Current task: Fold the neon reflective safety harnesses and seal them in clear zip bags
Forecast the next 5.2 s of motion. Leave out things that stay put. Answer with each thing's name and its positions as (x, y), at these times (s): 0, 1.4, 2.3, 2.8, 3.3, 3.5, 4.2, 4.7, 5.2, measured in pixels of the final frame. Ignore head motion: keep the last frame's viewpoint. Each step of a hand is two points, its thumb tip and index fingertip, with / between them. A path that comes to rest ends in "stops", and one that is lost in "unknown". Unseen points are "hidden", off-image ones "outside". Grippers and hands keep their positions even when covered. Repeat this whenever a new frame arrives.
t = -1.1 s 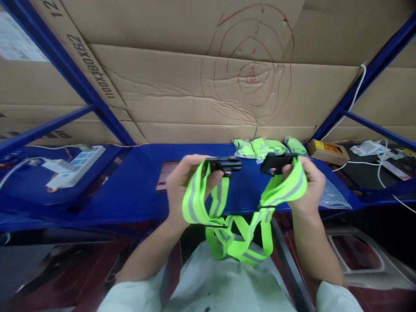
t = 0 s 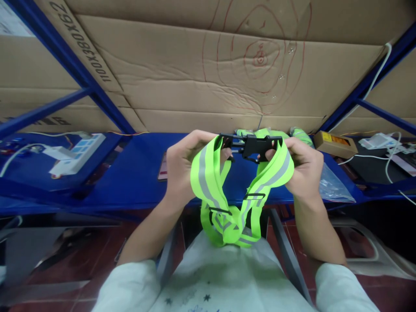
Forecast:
neon reflective safety harness with black buckle: (240, 186) (237, 166) (238, 174) (240, 179) (241, 183) (244, 181) (238, 174) (240, 163) (230, 165)
left hand: (240, 157)/(227, 147) (242, 124)/(242, 113) (252, 154)/(252, 130) (251, 155)/(250, 142) (255, 179)/(258, 173) (255, 179)/(259, 176) (243, 187)/(252, 188) (242, 179)/(258, 174) (234, 167)/(241, 168)
right hand: (264, 156)/(269, 151) (284, 129)/(258, 109) (245, 152)/(245, 135) (238, 142)/(245, 131) (240, 149)/(242, 153) (239, 136)/(241, 142) (236, 137)/(236, 136) (234, 107)/(236, 112) (227, 119)/(227, 120)

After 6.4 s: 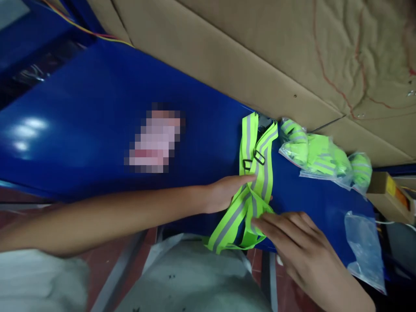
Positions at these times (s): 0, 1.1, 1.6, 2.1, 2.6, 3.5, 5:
left hand: (259, 176)/(270, 194) (260, 174)/(267, 188) (259, 174)/(267, 188) (257, 173)/(270, 186) (260, 177)/(267, 191) (257, 172)/(266, 181) (256, 174)/(258, 180)
right hand: (277, 235)/(253, 223) (280, 234)/(275, 219) (257, 251)/(242, 233) (287, 235)/(265, 222) (275, 227)/(273, 224) (259, 224)/(266, 209) (288, 228)/(300, 205)

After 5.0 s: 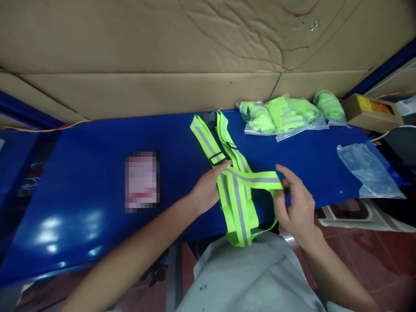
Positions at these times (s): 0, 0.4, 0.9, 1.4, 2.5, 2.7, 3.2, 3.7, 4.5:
neon reflective safety harness with black buckle: (233, 180) (231, 178) (232, 177) (231, 186) (227, 190) (226, 189) (231, 199) (234, 195) (234, 190)
left hand: (232, 161)/(238, 165) (228, 162)/(235, 161) (218, 160)/(231, 155) (196, 165)/(205, 156) (221, 187)/(201, 158) (216, 189)/(199, 164) (235, 181)/(232, 156) (245, 182)/(242, 161) (245, 180)/(243, 158)
right hand: (276, 189)/(273, 167) (264, 177)/(256, 167) (243, 154)/(238, 152) (256, 166)/(255, 158) (239, 162)/(238, 154) (231, 148)/(233, 133) (228, 153)/(223, 130) (213, 135)/(210, 132) (213, 135)/(214, 130)

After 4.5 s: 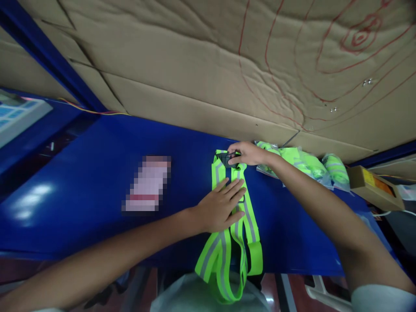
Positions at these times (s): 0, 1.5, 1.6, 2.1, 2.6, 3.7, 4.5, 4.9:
left hand: (245, 216)/(248, 193) (254, 220)/(255, 199) (254, 217)/(254, 197) (254, 218)/(255, 198) (254, 217)/(250, 191) (253, 222)/(254, 206) (251, 224)/(254, 200) (251, 228)/(259, 210)
right hand: (228, 163)/(230, 158) (227, 160)/(218, 152) (228, 163)/(220, 158) (231, 175)/(226, 169) (228, 170)/(225, 164) (231, 187)/(228, 176) (223, 177)/(221, 177) (229, 190)/(222, 176)

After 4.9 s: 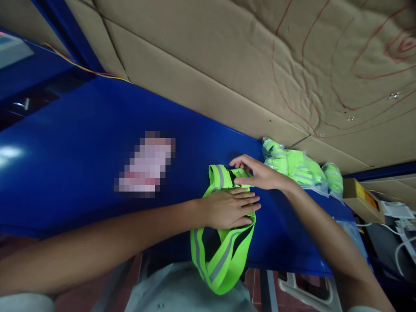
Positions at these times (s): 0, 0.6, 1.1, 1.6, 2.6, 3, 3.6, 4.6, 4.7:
neon reflective safety harness with black buckle: (225, 221) (222, 211) (222, 209) (220, 205) (227, 196) (227, 197) (223, 208) (221, 202) (221, 200)
left hand: (252, 224)/(261, 207) (250, 211)/(258, 202) (244, 217)/(249, 208) (241, 232)/(247, 206) (248, 217)/(261, 199) (250, 223)/(253, 213) (243, 231)/(251, 213) (239, 227)/(246, 217) (240, 228)/(245, 218)
right hand: (236, 184)/(229, 168) (228, 175)/(226, 162) (232, 193)/(225, 182) (232, 168)/(226, 162) (229, 156)/(223, 152) (231, 157)/(225, 152) (225, 193)/(226, 190) (227, 184)/(224, 172) (229, 181)/(222, 171)

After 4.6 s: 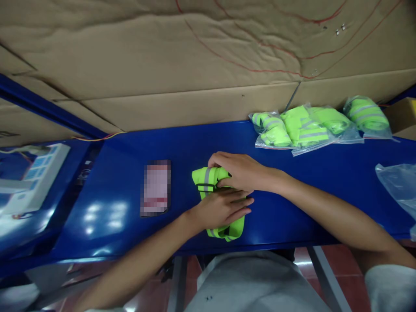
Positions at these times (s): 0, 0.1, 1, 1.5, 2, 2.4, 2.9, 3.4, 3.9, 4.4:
neon reflective safety harness with black buckle: (221, 198) (220, 196) (212, 192) (221, 194) (220, 201) (223, 195) (225, 188) (231, 185) stops
left hand: (248, 215)/(254, 203) (250, 215)/(254, 203) (247, 220)/(252, 203) (247, 229)/(256, 218) (223, 221)/(230, 197) (223, 196)/(216, 177) (227, 184)/(216, 177) (236, 190)/(224, 178) (240, 184)/(227, 170) (238, 184)/(233, 159)
right hand: (221, 180)/(212, 170) (222, 176)/(211, 170) (214, 201)/(207, 196) (217, 203)/(212, 184) (219, 199)/(214, 184) (221, 198)/(213, 185) (227, 195)/(217, 176) (231, 202)/(221, 168) (230, 190)/(223, 159) (233, 188)/(223, 175)

